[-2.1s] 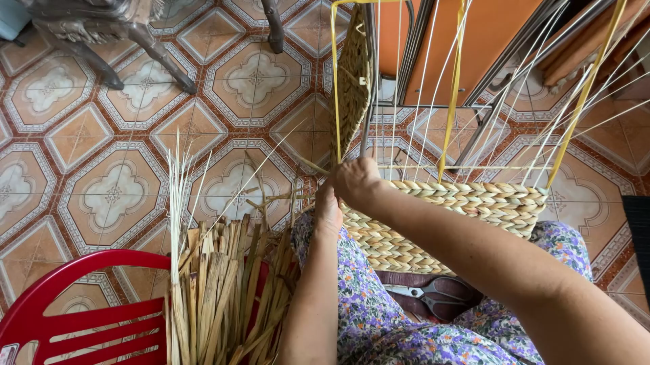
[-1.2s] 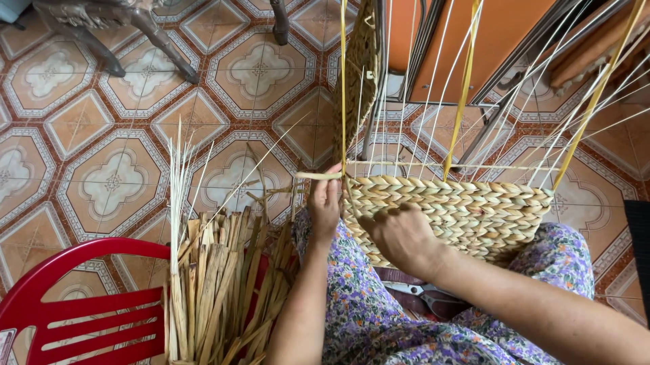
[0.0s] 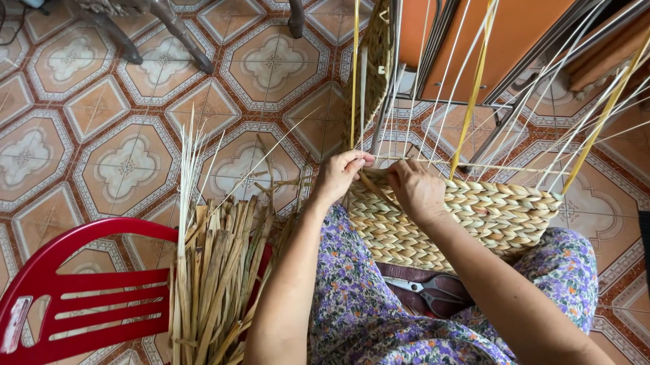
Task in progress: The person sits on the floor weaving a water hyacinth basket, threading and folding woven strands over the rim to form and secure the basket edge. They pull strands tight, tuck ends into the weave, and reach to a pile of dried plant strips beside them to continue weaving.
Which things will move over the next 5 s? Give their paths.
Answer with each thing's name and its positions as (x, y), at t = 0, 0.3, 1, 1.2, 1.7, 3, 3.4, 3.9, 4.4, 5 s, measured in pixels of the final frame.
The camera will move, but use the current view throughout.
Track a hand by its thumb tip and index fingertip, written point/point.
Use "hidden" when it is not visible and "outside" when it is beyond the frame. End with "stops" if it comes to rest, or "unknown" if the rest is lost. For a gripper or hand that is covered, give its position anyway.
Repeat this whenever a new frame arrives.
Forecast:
tan water hyacinth strip: hidden hidden hidden hidden (344, 177) (479, 211) (483, 205) (486, 206) (496, 237) (503, 258)
left hand: (363, 160)/(371, 158) (262, 177)/(263, 170) (254, 216)/(251, 218) (249, 216)/(252, 233) (342, 187)/(343, 187) (357, 180)/(354, 181) (364, 164)/(359, 162) (370, 167)/(375, 165) (364, 164)/(369, 165) (373, 164)/(375, 166)
right hand: (389, 172)/(397, 174) (391, 174)/(398, 173) (396, 180)/(395, 172) (396, 180)/(396, 171) (395, 187)/(394, 172) (366, 169)/(370, 164) (378, 177)/(383, 170) (392, 166)/(397, 172) (386, 159)/(388, 156) (389, 178)/(387, 175)

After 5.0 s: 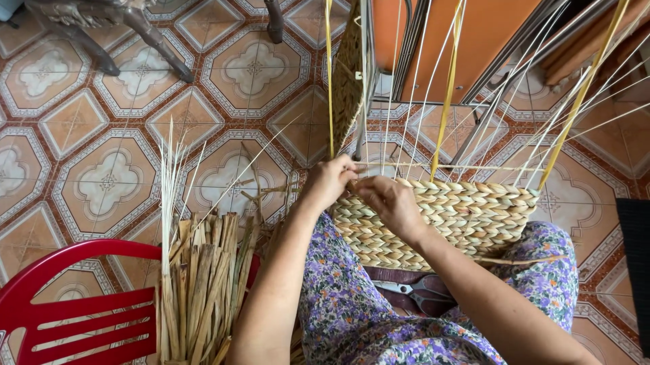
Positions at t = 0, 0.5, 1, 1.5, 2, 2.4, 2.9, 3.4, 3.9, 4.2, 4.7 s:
tan water hyacinth strip: (482, 259) (417, 233) (478, 227) (469, 166) (493, 188) (463, 205) (470, 206) (474, 202) (469, 238) (455, 230) (453, 231)
left hand: (353, 171)/(355, 172) (353, 168)/(357, 168) (360, 171)/(362, 169) (358, 177)/(359, 174) (364, 173)/(367, 177) (372, 172)/(378, 172) (372, 165)/(369, 164) (377, 175)/(380, 172) (374, 174)/(375, 175) (379, 175)/(383, 174) (385, 175)/(386, 175)
right hand: (367, 185)/(365, 181) (392, 183)/(404, 183) (390, 189)/(397, 186) (378, 174)/(379, 161) (403, 186)/(391, 183) (416, 188)/(436, 189) (384, 189)/(395, 189) (390, 181)/(395, 177) (392, 186)/(391, 187) (394, 185)/(404, 165) (394, 183)/(409, 185)

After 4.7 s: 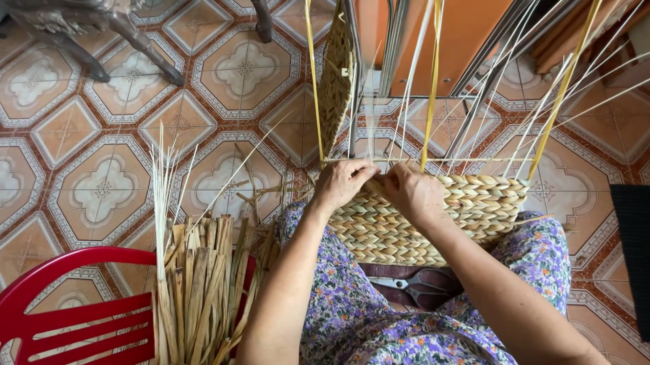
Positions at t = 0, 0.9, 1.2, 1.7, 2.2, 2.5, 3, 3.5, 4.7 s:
tan water hyacinth strip: (442, 223) (419, 201) (424, 205) (388, 190) (429, 209) (415, 206) (392, 203) (460, 208) (478, 154)
pale water hyacinth strip: hidden hidden hidden (315, 252) (418, 225) (498, 204) (482, 202) (465, 191) (433, 206)
left hand: (373, 171)/(374, 170) (243, 232)/(244, 230) (240, 249)/(236, 244) (375, 214)/(377, 214) (369, 168)/(364, 164) (366, 172)/(363, 171) (365, 179)/(365, 179) (368, 163)/(373, 163) (380, 167)/(383, 166)
right hand: (383, 178)/(398, 179) (439, 183)/(439, 183) (448, 190)/(447, 187) (411, 210)/(404, 193) unknown

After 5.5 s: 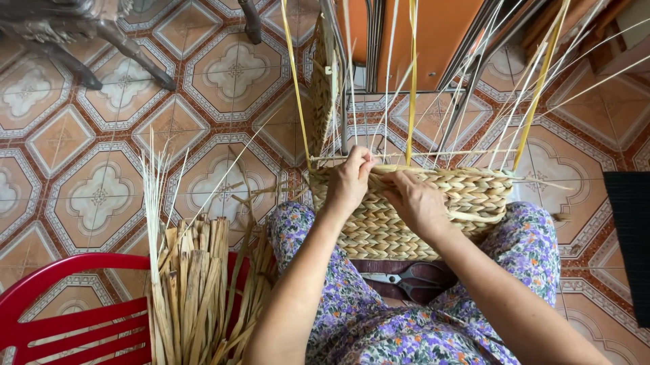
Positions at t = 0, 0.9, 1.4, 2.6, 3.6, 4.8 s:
tan water hyacinth strip: (447, 198) (449, 155) (483, 186) (418, 214) (452, 150) (438, 209)
pale water hyacinth strip: (467, 216) (449, 200) (504, 221) (480, 206) (435, 221) (499, 259)
left hand: (372, 160)/(369, 158) (369, 172)/(367, 165) (378, 166)/(380, 168) (383, 163)/(378, 158) (381, 164)/(384, 165) (395, 164)/(394, 161)
right hand: (384, 194)/(394, 179) (388, 163)/(389, 149) (422, 182)/(410, 180) (400, 203)/(407, 194) (425, 159)/(417, 159) (399, 187)/(403, 176)

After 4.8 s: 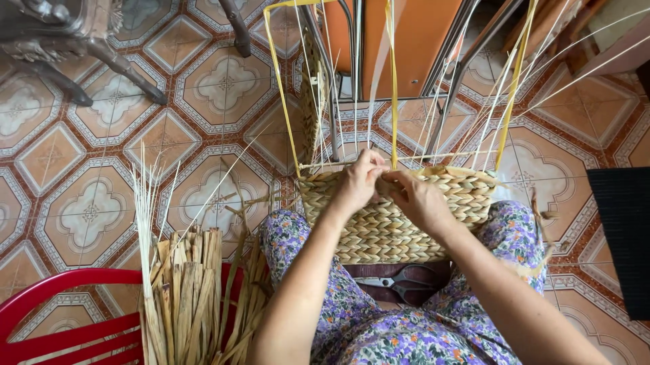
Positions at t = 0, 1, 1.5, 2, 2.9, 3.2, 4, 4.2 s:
tan water hyacinth strip: (427, 208) (397, 222) (390, 202) (394, 221) (400, 224) (398, 220) (401, 219) (403, 222)
pale water hyacinth strip: (487, 253) (452, 165) (471, 124) (442, 147) (443, 164) (435, 171) (432, 203) (427, 172)
left hand: (383, 166)/(382, 163) (382, 172)/(378, 173) (384, 184)/(378, 172) (381, 173)/(379, 180) (381, 173)/(379, 164) (381, 176)/(376, 170) (379, 172)/(371, 169) (379, 172)/(368, 168)
right hand: (388, 189)/(391, 177) (405, 202)/(400, 199) (387, 168)/(392, 166) (394, 165)/(389, 167) (402, 162)/(399, 164) (417, 167)/(412, 166) (417, 183)/(413, 181) (450, 175)/(442, 178)

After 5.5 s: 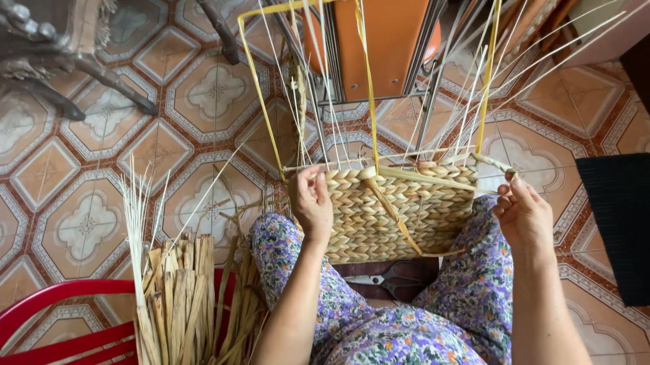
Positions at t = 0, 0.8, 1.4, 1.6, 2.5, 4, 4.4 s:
tan water hyacinth strip: (399, 223) (398, 216) (428, 145) (428, 156) (418, 196) hidden hidden
pale water hyacinth strip: (447, 184) (441, 175) (457, 199) (459, 206) (444, 189) (458, 141) (438, 183)
left hand: (327, 174)/(322, 169) (367, 192)/(387, 173) (385, 172)/(384, 169) (380, 174)/(381, 171) (386, 171)/(392, 171) (387, 172)/(389, 174) (394, 170)/(398, 172)
right hand: (523, 181)/(513, 179) (420, 222)/(407, 220) (405, 197)/(398, 186) (397, 183)/(402, 180) (425, 180)/(422, 163) (429, 145)/(427, 144) (442, 173)/(432, 159)

